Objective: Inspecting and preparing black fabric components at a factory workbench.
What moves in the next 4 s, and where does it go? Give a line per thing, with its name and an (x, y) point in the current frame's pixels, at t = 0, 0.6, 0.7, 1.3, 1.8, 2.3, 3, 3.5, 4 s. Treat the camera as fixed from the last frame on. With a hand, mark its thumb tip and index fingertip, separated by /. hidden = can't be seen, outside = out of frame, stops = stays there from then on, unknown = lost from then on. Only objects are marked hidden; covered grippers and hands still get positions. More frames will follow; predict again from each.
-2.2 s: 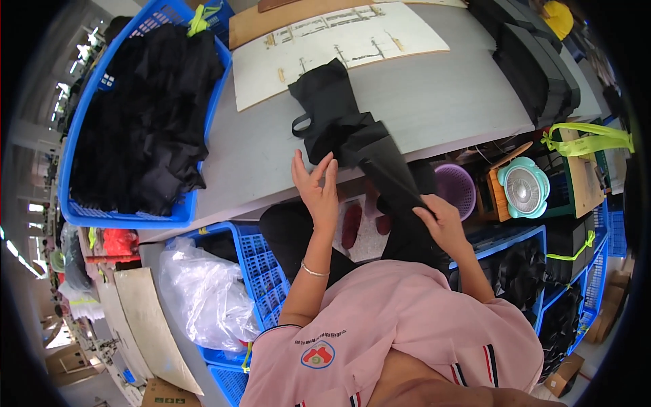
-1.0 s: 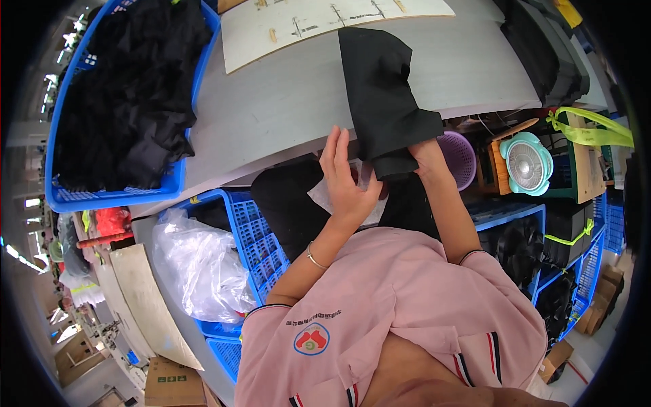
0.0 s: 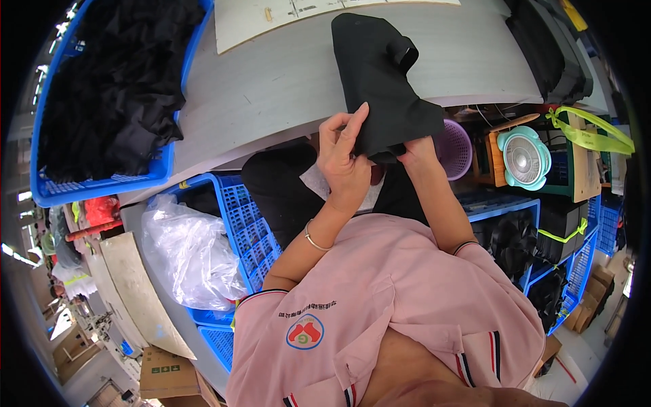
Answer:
black fabric sleeve with loop: (380, 85) (376, 85) (379, 84) (366, 77) (364, 69) (360, 80) (375, 139) (351, 144) (357, 158)
left hand: (358, 146)/(364, 108) (358, 150)/(358, 114) (362, 151)/(357, 117) (332, 138)/(340, 132) (355, 137)/(358, 137) (338, 148)/(334, 138) (346, 151)/(351, 140) (330, 155)/(327, 143) (333, 167)/(328, 172)
right hand: (400, 102)/(387, 93) (393, 101)/(382, 94) (392, 99)/(384, 92) (356, 127)/(351, 115) (341, 117)/(340, 99) (349, 140)/(346, 125) (393, 133)/(384, 124) (400, 117)/(400, 104) (367, 114)/(372, 109)

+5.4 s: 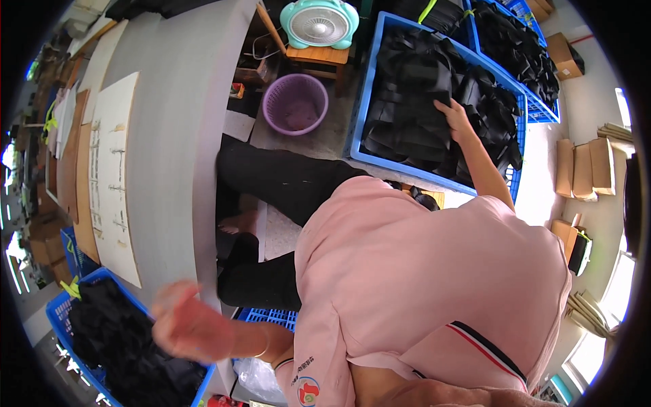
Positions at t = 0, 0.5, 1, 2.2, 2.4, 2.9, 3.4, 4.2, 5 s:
black fabric sleeve with loop: (422, 90) (408, 111) hidden hidden hidden hidden hidden hidden hidden
pile of black fabric pieces: (127, 351) (127, 351) (127, 351) (141, 347) (139, 350) (146, 343) (147, 336) (148, 347) (141, 342)
black fabric sleeve with loop: hidden hidden hidden (184, 274) (181, 266) (160, 224) (151, 167) (146, 172) (146, 172)
black fabric sleeve with loop: hidden hidden hidden hidden hidden (176, 292) (145, 234) stops
right hand: (433, 101)/(431, 97) (447, 112)/(456, 102) (339, 92)/(336, 77) (260, 166)/(240, 151) (228, 246)/(200, 252) (191, 276)/(167, 277) (169, 226)/(156, 224) (209, 276)/(183, 283) (185, 276)/(182, 272)

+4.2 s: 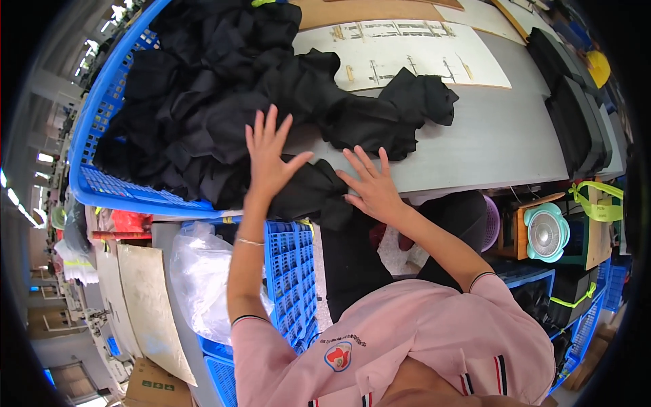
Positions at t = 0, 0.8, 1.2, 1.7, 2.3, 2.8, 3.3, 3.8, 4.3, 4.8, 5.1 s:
pile of black fabric pieces: (209, 112) (211, 102) (225, 98) stops
black fabric sleeve with loop: (419, 99) (419, 99) (419, 99) (419, 99) (419, 99) (427, 96) (444, 130) (465, 141) (470, 191) (472, 197) (472, 211)
stack of dark stiffener panels: (572, 127) (572, 127) (572, 127) (571, 123) (560, 132) (557, 137) stops
left hand: (309, 154)/(291, 114) (291, 151)/(285, 136) (324, 175)/(306, 155) (325, 151)/(306, 134) (329, 154)/(311, 136) (353, 167)/(355, 158) (456, 164)/(461, 141) (469, 186)/(484, 176) (472, 242)/(475, 238) (463, 230)/(467, 182) (465, 194)/(465, 182)
right hand: (349, 199)/(339, 170) (349, 172)/(352, 168) (499, 140)/(526, 132) (562, 175)/(573, 172) (543, 182)/(545, 179) (454, 121)/(461, 108) (425, 181)/(424, 164) (451, 180)/(449, 167) (491, 158)/(486, 143) (485, 173)/(481, 152) (481, 175)/(480, 155)

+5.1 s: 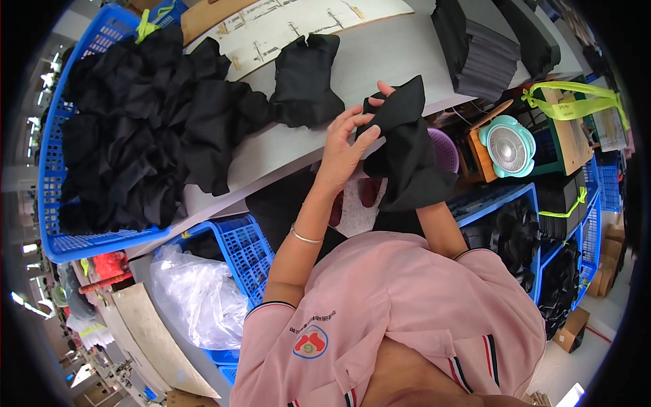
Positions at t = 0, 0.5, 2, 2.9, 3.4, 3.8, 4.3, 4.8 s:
black fabric sleeve with loop: (407, 148) (405, 135) (376, 166) (353, 205) (316, 196) (345, 184) (347, 191) (349, 141)
left hand: (373, 133)/(371, 120) (353, 99)/(347, 88) (362, 135)/(360, 138) (400, 125)/(399, 113) (329, 132)/(327, 115) (374, 176)/(382, 151) (368, 180)/(369, 158) (328, 153)/(338, 141)
right hand: (386, 107)/(384, 87) (377, 117)/(386, 108) (382, 140)/(377, 135) (340, 204)/(333, 211) (380, 167)/(376, 177) (396, 105)/(387, 103) (385, 150)/(382, 133) (418, 122)/(415, 120)

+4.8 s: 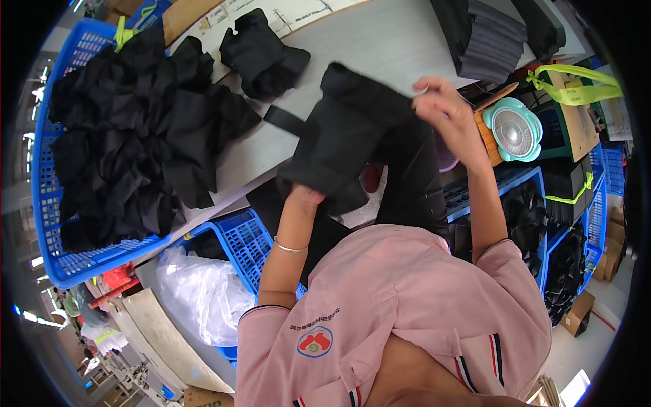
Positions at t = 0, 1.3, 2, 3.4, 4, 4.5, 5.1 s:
black fabric sleeve with loop: (346, 132) (349, 59) stops
dark stiffener panel: hidden hidden hidden (485, 2) (432, 85) (438, 172) (415, 161)
left hand: (324, 147)/(334, 133) (368, 78)/(359, 70) (359, 94)/(357, 82) (320, 118)/(307, 107) (398, 124)/(422, 125) (416, 147)/(455, 156) (425, 161)/(423, 146)
right hand: (419, 112)/(417, 110) (380, 94)/(380, 84) (363, 96)/(366, 89) (487, 16)/(489, 9) (430, 126)/(435, 125) (444, 202)/(442, 197) (425, 190)/(427, 165)

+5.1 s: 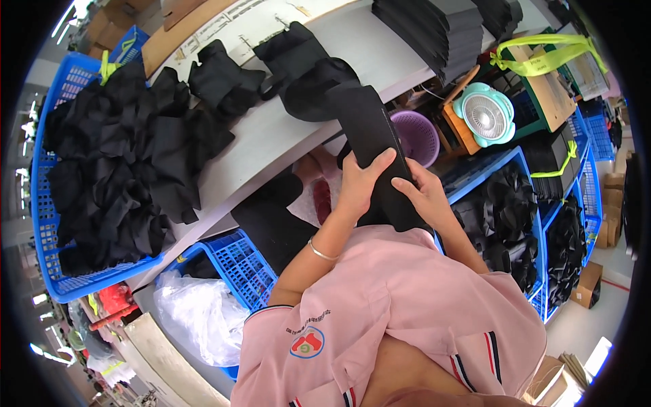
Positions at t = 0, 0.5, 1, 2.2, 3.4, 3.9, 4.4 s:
black fabric sleeve with loop: (307, 73) (312, 64) (348, 104) (337, 109) (335, 87) (331, 83) (330, 97)
dark stiffener panel: (379, 155) (358, 136) hidden hidden hidden hidden hidden
left hand: (388, 153)/(387, 140) (314, 111)/(321, 91) (346, 170)/(332, 135) (346, 174)/(332, 133) (317, 151)/(324, 146) (348, 161)/(350, 166) (339, 176)/(333, 171)
right hand: (394, 181)/(394, 158) (368, 144)/(364, 121) (354, 117)/(346, 106) (349, 111)/(336, 108) (334, 138)/(329, 123) (328, 142)/(318, 125) (333, 151)/(338, 146)

